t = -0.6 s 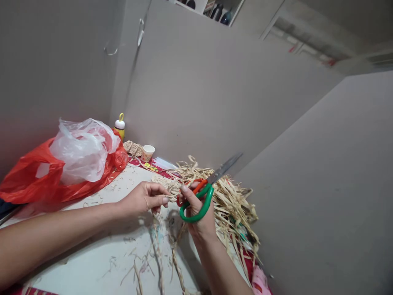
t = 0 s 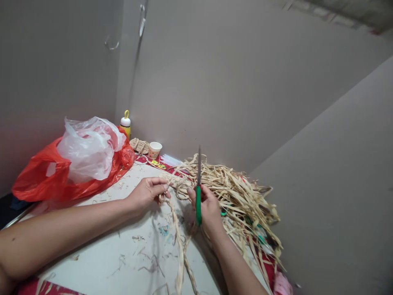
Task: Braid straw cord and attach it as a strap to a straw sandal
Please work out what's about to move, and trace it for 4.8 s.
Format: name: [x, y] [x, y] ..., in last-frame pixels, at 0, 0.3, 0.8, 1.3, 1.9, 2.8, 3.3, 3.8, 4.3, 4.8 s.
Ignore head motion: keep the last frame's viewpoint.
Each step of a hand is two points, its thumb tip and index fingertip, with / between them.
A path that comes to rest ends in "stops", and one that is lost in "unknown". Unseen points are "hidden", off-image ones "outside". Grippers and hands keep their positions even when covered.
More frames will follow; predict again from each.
scissors with green and orange handles: [199, 188] [183, 194] [181, 194] [181, 194] [189, 193] [194, 193] [202, 191] [212, 190] [182, 192] [181, 191]
braided straw cord: [173, 215] [173, 201] [171, 202] [173, 201] [175, 201] [180, 200] [180, 212] [179, 202] [160, 175] [158, 174]
left hand: [172, 187]/[172, 187] [164, 176]/[164, 174] [164, 176]/[163, 178] [163, 176]/[161, 180] [165, 177]/[166, 176] [165, 181]/[170, 183] [182, 209]/[180, 211] [179, 200]/[177, 203] [162, 173]/[161, 174] [161, 173]/[161, 174]
right hand: [187, 189]/[192, 194] [178, 200]/[184, 197] [181, 200]/[184, 196] [180, 200]/[187, 201] [179, 195]/[182, 203] [179, 195]/[183, 199] [184, 194]/[190, 194] [195, 186]/[197, 191] [180, 201]/[185, 196] [181, 199]/[188, 197]

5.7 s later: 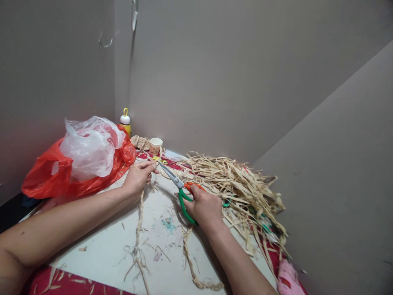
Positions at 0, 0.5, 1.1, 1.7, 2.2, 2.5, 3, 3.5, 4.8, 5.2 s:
scissors with green and orange handles: [181, 187] [199, 184] [210, 182] [223, 178] [226, 178] [223, 178] [189, 187] [186, 186] [212, 180] [198, 185]
braided straw cord: [157, 166] [167, 171] [182, 190] [186, 188] [186, 191] [183, 188] [166, 168] [163, 165] [185, 196] [174, 174]
left hand: [159, 166]/[159, 165] [164, 174]/[169, 171] [178, 196]/[182, 193] [176, 196]/[178, 191] [178, 194]/[178, 201] [182, 199]/[185, 203] [168, 172]/[170, 170] [165, 171]/[168, 177] [180, 201]/[181, 200] [169, 178]/[169, 177]
right hand: [183, 194]/[190, 195] [186, 183]/[191, 189] [189, 183]/[197, 184] [201, 178]/[208, 179] [204, 178]/[209, 177] [201, 179]/[207, 179] [184, 195]/[191, 189] [186, 193]/[193, 191] [192, 183]/[201, 183] unknown

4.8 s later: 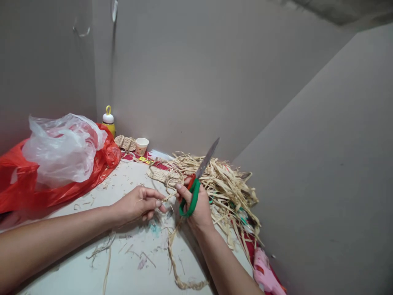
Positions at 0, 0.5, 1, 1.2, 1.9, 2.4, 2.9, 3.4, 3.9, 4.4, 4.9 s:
scissors with green and orange handles: [196, 180] [183, 185] [172, 189] [173, 188] [171, 188] [188, 182] [204, 177] [201, 178] [188, 183] [174, 185] [172, 188]
braided straw cord: [170, 197] [159, 176] [147, 163] [150, 167] [148, 168] [161, 180] [172, 198] [170, 201] [161, 176] [150, 164] [147, 163]
left hand: [165, 203]/[166, 202] [154, 180]/[155, 179] [146, 169]/[147, 165] [148, 173]/[150, 170] [149, 174]/[150, 171] [155, 184]/[159, 182] [165, 204]/[167, 200] [166, 205]/[168, 205] [155, 182]/[160, 178] [147, 169]/[151, 163] [146, 168]/[150, 163]

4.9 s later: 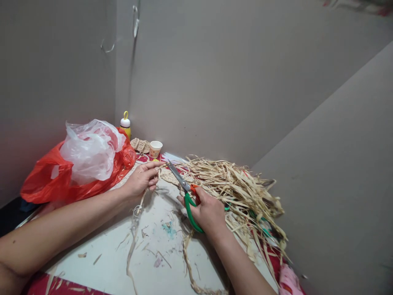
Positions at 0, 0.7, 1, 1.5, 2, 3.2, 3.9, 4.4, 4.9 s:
left hand: [162, 170]/[166, 165] [160, 171]/[164, 166] [160, 169]/[163, 165] [162, 170]/[163, 167] [163, 170]/[163, 166] [157, 164]/[158, 162] [159, 171]/[160, 164] [162, 173]/[161, 163] [163, 175]/[163, 164]

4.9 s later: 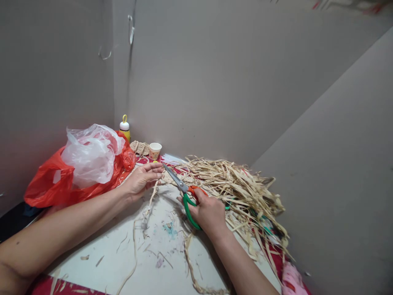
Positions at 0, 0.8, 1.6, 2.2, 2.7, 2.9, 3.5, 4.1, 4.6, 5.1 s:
scissors with green and orange handles: [185, 191] [187, 191] [206, 187] [191, 189] [186, 189] [186, 189] [186, 190] [194, 191] [187, 196] [183, 197]
braided straw cord: [161, 170] [162, 169] [180, 206] [160, 161] [162, 167] [163, 168] [163, 170] [159, 155] [159, 161] [159, 162]
left hand: [162, 176]/[163, 165] [161, 175]/[163, 166] [181, 210]/[179, 204] [161, 170]/[159, 167] [163, 176]/[162, 171] [164, 177]/[163, 173] [164, 177]/[162, 173] [159, 166]/[155, 164] stops
right hand: [185, 196]/[193, 196] [186, 196]/[192, 195] [186, 191]/[194, 192] [186, 198]/[193, 194] [187, 197]/[194, 194] [186, 197]/[195, 194] [187, 197]/[196, 196] [188, 195]/[196, 200] [182, 203]/[190, 202] [182, 206]/[188, 200]

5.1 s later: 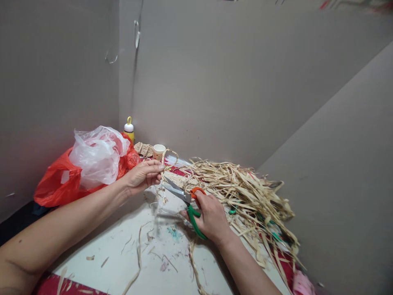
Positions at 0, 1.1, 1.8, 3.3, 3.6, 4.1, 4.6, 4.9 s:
scissors with green and orange handles: [187, 199] [189, 197] [210, 193] hidden outside [291, 192] [199, 193] [196, 192]
braided straw cord: [164, 164] [168, 171] [169, 172] [217, 218] [218, 220] [210, 214] [176, 169] [173, 170]
left hand: [166, 169]/[161, 168] [166, 174]/[164, 174] [168, 173]/[165, 176] [186, 193]/[187, 190] [192, 194]/[192, 189] [188, 186]/[185, 188] [172, 171]/[170, 173] [171, 170]/[169, 172]
right hand: [186, 208]/[193, 203] [188, 202]/[198, 202] [194, 195]/[198, 200] unknown

